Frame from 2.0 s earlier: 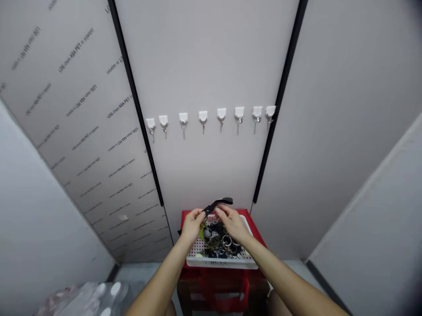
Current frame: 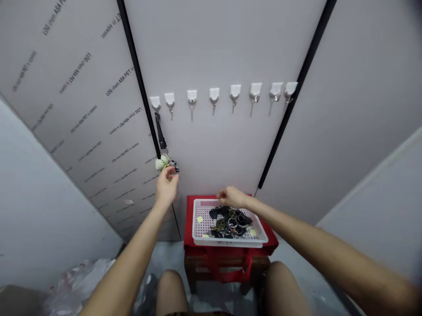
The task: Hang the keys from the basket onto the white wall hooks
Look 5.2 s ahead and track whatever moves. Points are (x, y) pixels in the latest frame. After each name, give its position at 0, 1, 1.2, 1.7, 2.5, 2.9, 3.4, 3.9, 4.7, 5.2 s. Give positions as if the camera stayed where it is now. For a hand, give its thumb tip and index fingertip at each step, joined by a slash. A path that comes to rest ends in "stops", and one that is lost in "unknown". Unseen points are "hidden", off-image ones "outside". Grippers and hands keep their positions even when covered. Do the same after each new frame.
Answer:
keys on a silver clip chain: hidden (221, 213) (225, 198) (218, 186) (202, 179) (176, 135) (174, 131) (174, 136) stops
keys with round brass ornament: hidden hidden (222, 226) (222, 226) (222, 226) (222, 226) (222, 226) (219, 222) (224, 218) (219, 198)
left hand: (178, 176)/(177, 169) (216, 217)/(216, 209) (224, 210)/(224, 200) (220, 197)/(216, 189) (198, 178)/(196, 171) (171, 121)/(176, 127) (176, 131)/(172, 128) (213, 223)/(217, 216) (222, 226)/(222, 223) (221, 188)/(215, 185)
right hand: (217, 201)/(217, 201) (228, 213)/(226, 213) (227, 191)/(228, 193) (222, 179)/(225, 182) (200, 171)/(202, 172) (170, 116)/(171, 115) (175, 119)/(175, 118) (226, 223)/(223, 222) (231, 229)/(226, 225) (222, 208)/(220, 208)

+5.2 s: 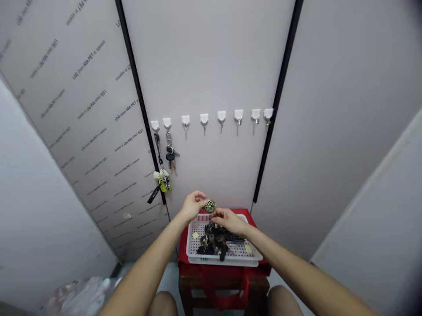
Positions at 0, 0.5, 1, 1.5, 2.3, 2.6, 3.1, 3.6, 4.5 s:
keys with round brass ornament: (210, 211) (205, 201) (200, 181) (186, 136) (188, 149) stops
black car remote with leather strap: (234, 238) (234, 238) (234, 238) (234, 238) (234, 238) (230, 237) (239, 233) (229, 222) (212, 164)
left hand: (210, 201)/(206, 199) (191, 183)/(187, 180) (195, 171)/(198, 174) (181, 123)/(181, 124) (204, 230)/(207, 226) (213, 235)/(216, 225) (224, 245)/(223, 227) (208, 203)/(213, 203) (215, 161)/(218, 161)
right hand: (211, 220)/(210, 220) (211, 198)/(212, 201) (198, 167)/(199, 170) (187, 120)/(186, 120) (226, 228)/(221, 227) (233, 245)/(228, 236) (229, 222)/(230, 222) (218, 206)/(220, 211) (208, 137)/(206, 141)

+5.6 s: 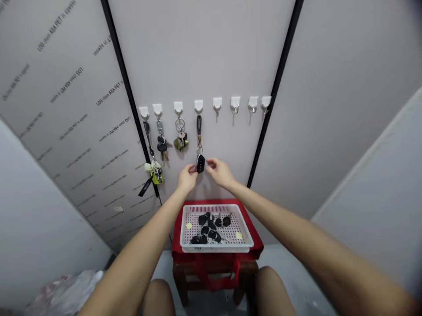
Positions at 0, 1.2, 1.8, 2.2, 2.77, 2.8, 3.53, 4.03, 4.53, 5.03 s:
bunch of black-headed keys: (204, 219) (214, 182) (217, 122) (217, 127) stops
bunch of black-headed keys: hidden (208, 234) (208, 234) (208, 234) (210, 231) (210, 231) (206, 199) (216, 192) (238, 134) (234, 126)
left hand: (196, 174)/(196, 166) (213, 175)/(213, 175) (217, 128)/(218, 118) (209, 197)/(211, 188) (202, 234)/(202, 236) (203, 231)/(203, 234) (203, 192)/(203, 194) (216, 186)/(214, 189) (234, 143)/(236, 131) (228, 164)/(230, 154)
right hand: (207, 169)/(205, 164) (218, 173)/(218, 177) (220, 112)/(220, 116) (222, 176)/(218, 173) (218, 235)/(211, 229) (217, 234)/(209, 228) (214, 202)/(212, 203) (222, 191)/(219, 188) (242, 119)/(240, 125) (242, 122)/(239, 122)

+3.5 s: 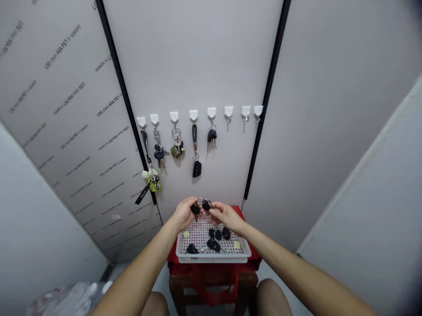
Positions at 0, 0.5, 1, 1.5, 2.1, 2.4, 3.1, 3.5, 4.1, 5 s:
bunch of black-headed keys: (200, 207) (210, 201) (231, 143) (228, 134) stops
bunch of black-headed keys: (220, 233) (220, 233) (220, 233) (220, 233) (219, 232) (225, 215) (246, 130) (244, 136) stops
bunch of black-headed keys: (214, 245) (214, 245) (214, 245) (214, 245) (214, 245) (214, 245) (214, 245) (214, 245) (216, 232) (256, 128)
left hand: (198, 200)/(199, 202) (211, 194)/(209, 197) (227, 152)/(229, 141) (222, 172)/(224, 162) (211, 237)/(217, 231) (224, 214)/(230, 212) (253, 148)/(249, 131) (211, 219)/(215, 214) (213, 238)/(215, 231) (249, 149)/(247, 136)
right hand: (209, 211)/(208, 211) (216, 199)/(214, 196) (233, 129)/(233, 135) (236, 132)/(233, 131) (225, 233)/(224, 236) (225, 203)/(226, 206) (250, 116)/(249, 120) (234, 180)/(227, 177) (220, 226)/(216, 228) (262, 120)/(262, 119)

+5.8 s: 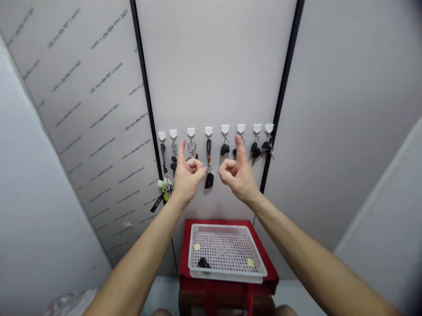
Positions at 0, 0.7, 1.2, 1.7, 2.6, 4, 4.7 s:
lime green key fob with black strap and charm: (166, 187) (166, 187) (153, 182) (166, 164) (222, 250) stops
keys on a silver clip chain: (174, 161) (175, 159) (164, 137) (170, 127) hidden hidden hidden
keys with round brass ornament: (192, 151) (190, 160) (191, 140) (187, 161) (236, 244) hidden hidden
bunch of black-headed keys: (255, 151) (255, 151) (255, 151) (255, 151) (255, 151) (251, 149) (245, 161)
left hand: (206, 169)/(183, 144) (179, 163)/(159, 153) (162, 139)/(161, 143) (174, 128)/(172, 133) (220, 206)/(212, 192) (242, 164)/(233, 159) (249, 146)/(250, 147)
right hand: (220, 172)/(234, 141) (189, 159)/(194, 151) (190, 130)/(190, 135) (185, 159)/(182, 160) (224, 153)/(231, 143) (255, 149)/(256, 151) (253, 148)/(250, 149)

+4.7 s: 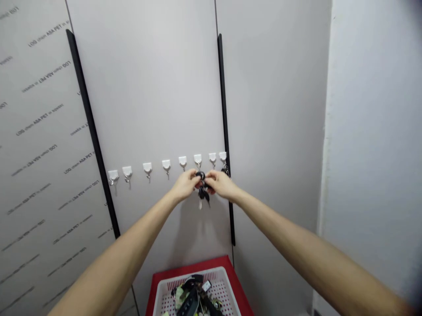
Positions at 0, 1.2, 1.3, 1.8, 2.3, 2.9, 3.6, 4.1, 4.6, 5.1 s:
black car remote with leather strap: (189, 303) (189, 303) (189, 303) (189, 303) (189, 303) (192, 296) (192, 297) (167, 294) (116, 228) (123, 225)
bunch of black-headed keys: (226, 172) (227, 158) (215, 187) hidden hidden hidden hidden hidden hidden hidden
left hand: (201, 179)/(202, 180) (164, 298)/(167, 294) (163, 300)/(166, 296) (156, 243)/(164, 269) (152, 205)/(161, 234) (190, 315)/(186, 299) (176, 286)/(184, 292) (147, 257)/(146, 249) (105, 195)/(106, 191) (110, 196)/(111, 192)
right hand: (205, 180)/(203, 181) (225, 155)/(225, 158) (212, 184)/(215, 187) (194, 238)/(199, 261) (189, 196)/(186, 223) (188, 281)/(197, 300) (185, 278)/(186, 283) (157, 278)/(160, 285) (100, 208)/(104, 214) (109, 207)/(110, 215)

